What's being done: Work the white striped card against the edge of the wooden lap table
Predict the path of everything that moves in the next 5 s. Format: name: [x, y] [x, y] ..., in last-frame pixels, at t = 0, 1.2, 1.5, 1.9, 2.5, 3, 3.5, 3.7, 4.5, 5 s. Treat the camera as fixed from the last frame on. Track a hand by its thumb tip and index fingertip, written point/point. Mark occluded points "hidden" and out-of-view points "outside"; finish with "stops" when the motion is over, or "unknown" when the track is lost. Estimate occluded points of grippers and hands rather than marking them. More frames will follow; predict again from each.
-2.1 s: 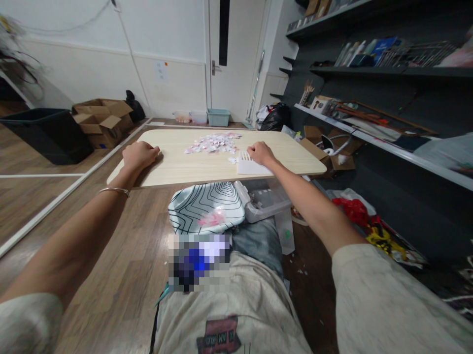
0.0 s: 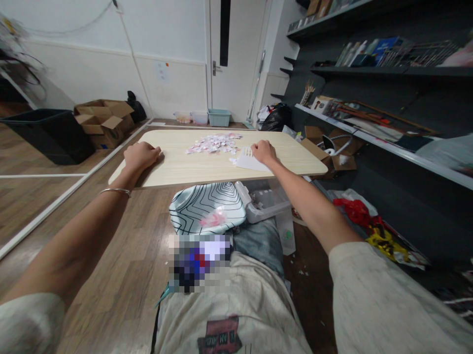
white striped card: [250, 160] [250, 161] [249, 160] [250, 161] [258, 162] [263, 162] [265, 162] [260, 163] [265, 160] [258, 155]
left hand: [158, 150]/[153, 157] [158, 150]/[153, 157] [160, 152]/[155, 158] [158, 151]/[153, 159] [159, 150]/[154, 158] [160, 151]/[156, 160] [167, 153]/[158, 158] [168, 151]/[158, 157] [164, 151]/[158, 157] [161, 151]/[158, 158]
right hand: [253, 144]/[253, 149] [253, 144]/[253, 150] [254, 144]/[255, 147] [252, 146]/[253, 150] [262, 146]/[262, 151] [267, 147]/[269, 151] [270, 146]/[271, 152] [263, 147]/[263, 153] [268, 140]/[271, 145] [260, 131]/[261, 138]

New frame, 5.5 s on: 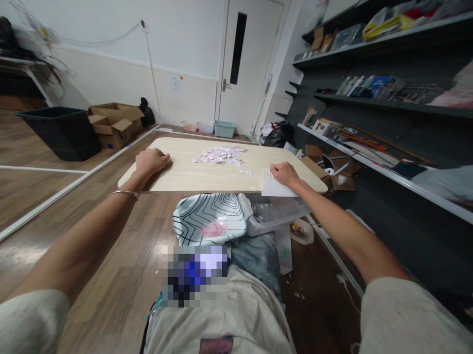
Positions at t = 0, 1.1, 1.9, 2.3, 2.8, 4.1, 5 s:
white striped card: [275, 183] [262, 176] [271, 176] [270, 173] [276, 175] [278, 175] [268, 180]
right hand: [272, 166]/[271, 174] [268, 163]/[268, 167] [279, 163]/[278, 167] [277, 160]/[277, 165] [284, 164]/[285, 168] [287, 161]/[288, 165] [274, 164]/[275, 169]

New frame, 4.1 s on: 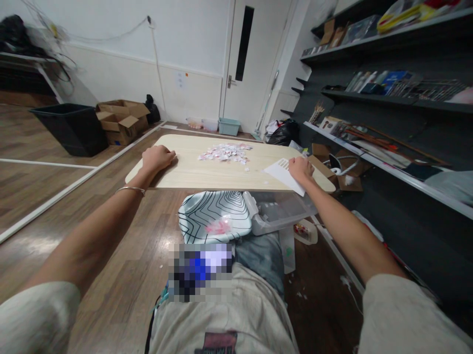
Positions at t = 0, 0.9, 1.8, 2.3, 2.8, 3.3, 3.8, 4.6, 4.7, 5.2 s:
white striped card: [284, 174] [273, 179] [278, 180] [274, 177] [273, 176] [273, 176] [273, 176] [284, 180] [281, 180] [280, 177]
right hand: [294, 159]/[294, 163] [280, 162]/[280, 167] [285, 162]/[286, 168] [280, 163]/[281, 168] [280, 163]/[281, 167] [280, 162]/[281, 167] [280, 162]/[280, 166] [286, 163]/[285, 170] [284, 163]/[283, 170] [286, 157]/[287, 163]

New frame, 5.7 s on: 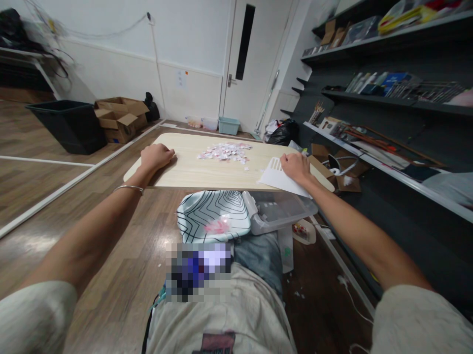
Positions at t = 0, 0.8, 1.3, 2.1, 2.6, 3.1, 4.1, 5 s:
white striped card: [278, 175] [275, 177] [271, 184] [275, 175] [274, 178] [269, 179] [286, 178] [286, 177]
right hand: [282, 155]/[284, 161] [280, 161]/[281, 166] [271, 165]/[270, 174] [283, 160]/[283, 164] [282, 165]/[281, 169] [276, 166]/[275, 170] [294, 166]/[293, 170] [294, 162]/[294, 167]

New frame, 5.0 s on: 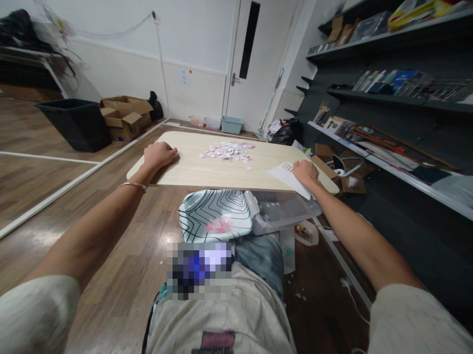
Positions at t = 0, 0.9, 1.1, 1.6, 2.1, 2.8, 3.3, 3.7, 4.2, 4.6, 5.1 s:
white striped card: [289, 177] [285, 174] [286, 175] [275, 178] [273, 181] [273, 183] [274, 183] [274, 181] [275, 178] stops
right hand: [297, 162]/[298, 167] [292, 156]/[293, 162] [293, 159]/[294, 165] [279, 164]/[281, 168] [277, 165]/[278, 171] [277, 166]/[278, 172] [278, 166]/[278, 172] [280, 164]/[278, 170] [283, 162]/[283, 168] stops

